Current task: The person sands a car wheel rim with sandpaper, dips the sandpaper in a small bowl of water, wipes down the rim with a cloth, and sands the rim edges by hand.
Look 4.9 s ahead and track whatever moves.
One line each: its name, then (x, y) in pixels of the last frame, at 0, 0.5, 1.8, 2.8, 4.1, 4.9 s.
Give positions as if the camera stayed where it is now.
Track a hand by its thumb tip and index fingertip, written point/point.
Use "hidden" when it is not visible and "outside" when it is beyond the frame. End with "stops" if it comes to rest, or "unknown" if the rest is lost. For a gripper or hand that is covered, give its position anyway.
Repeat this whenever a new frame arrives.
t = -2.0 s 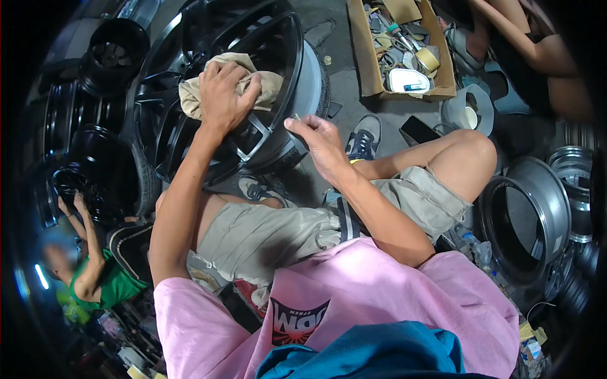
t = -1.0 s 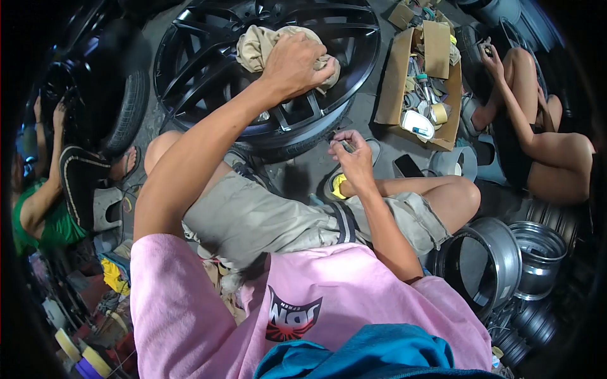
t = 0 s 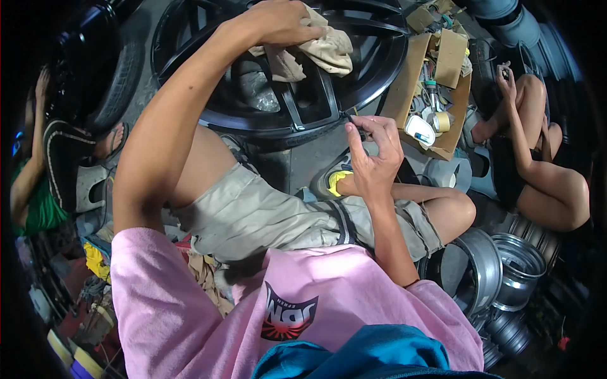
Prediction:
small dark folded sandpaper: (349, 119) (351, 118) (346, 123) (336, 159) (415, 57) (415, 45)
left hand: (320, 28)/(299, 30) (321, 29)/(304, 30) (317, 46)/(303, 40) (339, 47)/(303, 39) (340, 47)/(315, 37) (338, 48)/(313, 40)
right hand: (351, 128)/(356, 120) (353, 125)/(359, 121) (346, 130)/(352, 129) (333, 160)/(336, 156) (412, 77)/(408, 53) (416, 60)/(412, 41)

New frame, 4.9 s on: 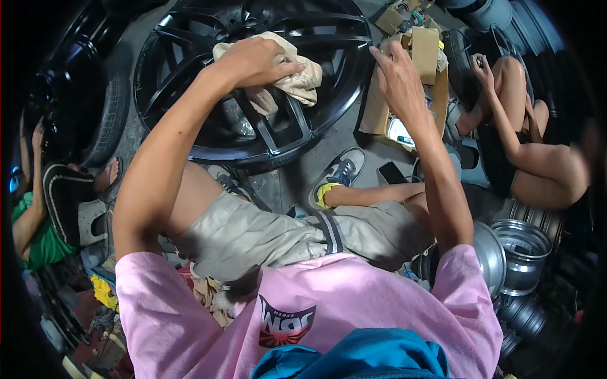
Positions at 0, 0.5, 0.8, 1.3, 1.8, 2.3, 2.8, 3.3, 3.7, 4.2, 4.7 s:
small dark folded sandpaper: (377, 51) (368, 45) (368, 44) (369, 48) (408, 76) (435, 80) (453, 83) (430, 72) (395, 92) (393, 68) (409, 82)
left hand: (301, 70)/(279, 64) (302, 67)/(277, 62) (301, 67)/(278, 59) (301, 68)/(278, 61) (301, 69)/(276, 63) (306, 69)/(284, 56) (350, 115)/(317, 99) (372, 84)/(328, 88) (365, 90)/(334, 86) (349, 107)/(332, 90) (369, 81)/(336, 84)
right hand: (381, 67)/(374, 48) (377, 66)/(364, 49) (382, 65)/(363, 45) (381, 72)/(363, 54) (412, 90)/(402, 77) (428, 83)/(433, 76) (448, 85)/(463, 94) (422, 76)/(434, 72) (391, 93)/(397, 83) (391, 71)/(398, 67) (409, 85)/(416, 81)

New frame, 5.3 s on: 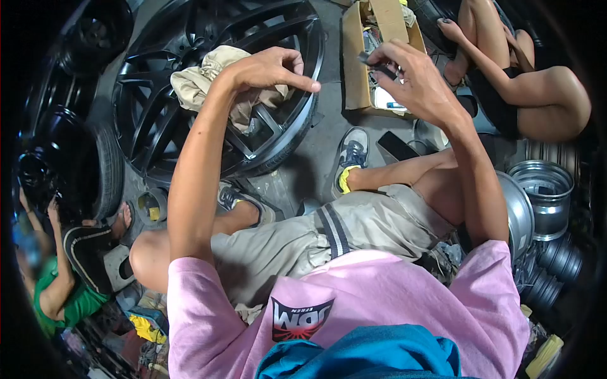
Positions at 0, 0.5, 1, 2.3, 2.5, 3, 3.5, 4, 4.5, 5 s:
small dark folded sandpaper: (375, 63) (370, 61) (362, 73) (373, 78) (377, 81) (371, 88) (373, 89) (400, 87) (341, 69) (348, 73)
left hand: (313, 90)/(288, 81) (261, 12)/(247, 17) (274, 9)/(253, 8) (272, 12)/(250, 8) (272, 11)/(250, 9) (272, 11)/(249, 8) (272, 11)/(249, 7) (271, 10)/(250, 8) (268, 9)/(250, 14) (269, 10)/(255, 14)
right hand: (382, 75)/(379, 59) (377, 71)/(373, 59) (368, 73)/(360, 64) (381, 76)/(381, 68) (382, 76)/(379, 66) (378, 90)/(373, 71) (377, 80)/(377, 73) (391, 91)/(401, 89) (340, 73)/(342, 62) (343, 72)/(346, 74)

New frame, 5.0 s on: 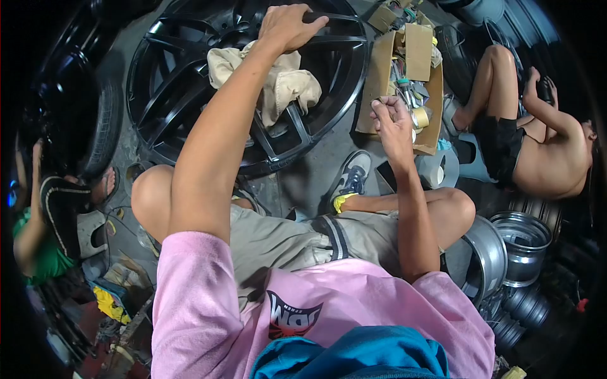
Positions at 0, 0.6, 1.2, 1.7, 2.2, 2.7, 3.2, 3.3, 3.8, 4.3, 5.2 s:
small dark folded sandpaper: (379, 102) (366, 91) (371, 88) (360, 103) (369, 91) (353, 115) (367, 92) (373, 86) (371, 88) (359, 107) (308, 155)
left hand: (326, 19)/(309, 16) (327, 21)/(305, 11) (328, 22)/(304, 10) (327, 20)/(304, 10) (328, 21)/(306, 11) (326, 21)/(304, 10) (328, 21)/(305, 10) (328, 21)/(306, 9) (330, 21)/(308, 12) (328, 20)/(307, 12) (375, 38)/(341, 29)
right hand: (376, 101)/(377, 102) (361, 89)/(362, 94) (359, 90)/(364, 98) (349, 103)/(356, 112) (356, 90)/(362, 102) (343, 109)/(347, 122) (355, 89)/(358, 101) (363, 81)/(364, 95) (365, 78)/(361, 96) (351, 93)/(343, 122) (295, 161)/(316, 168)

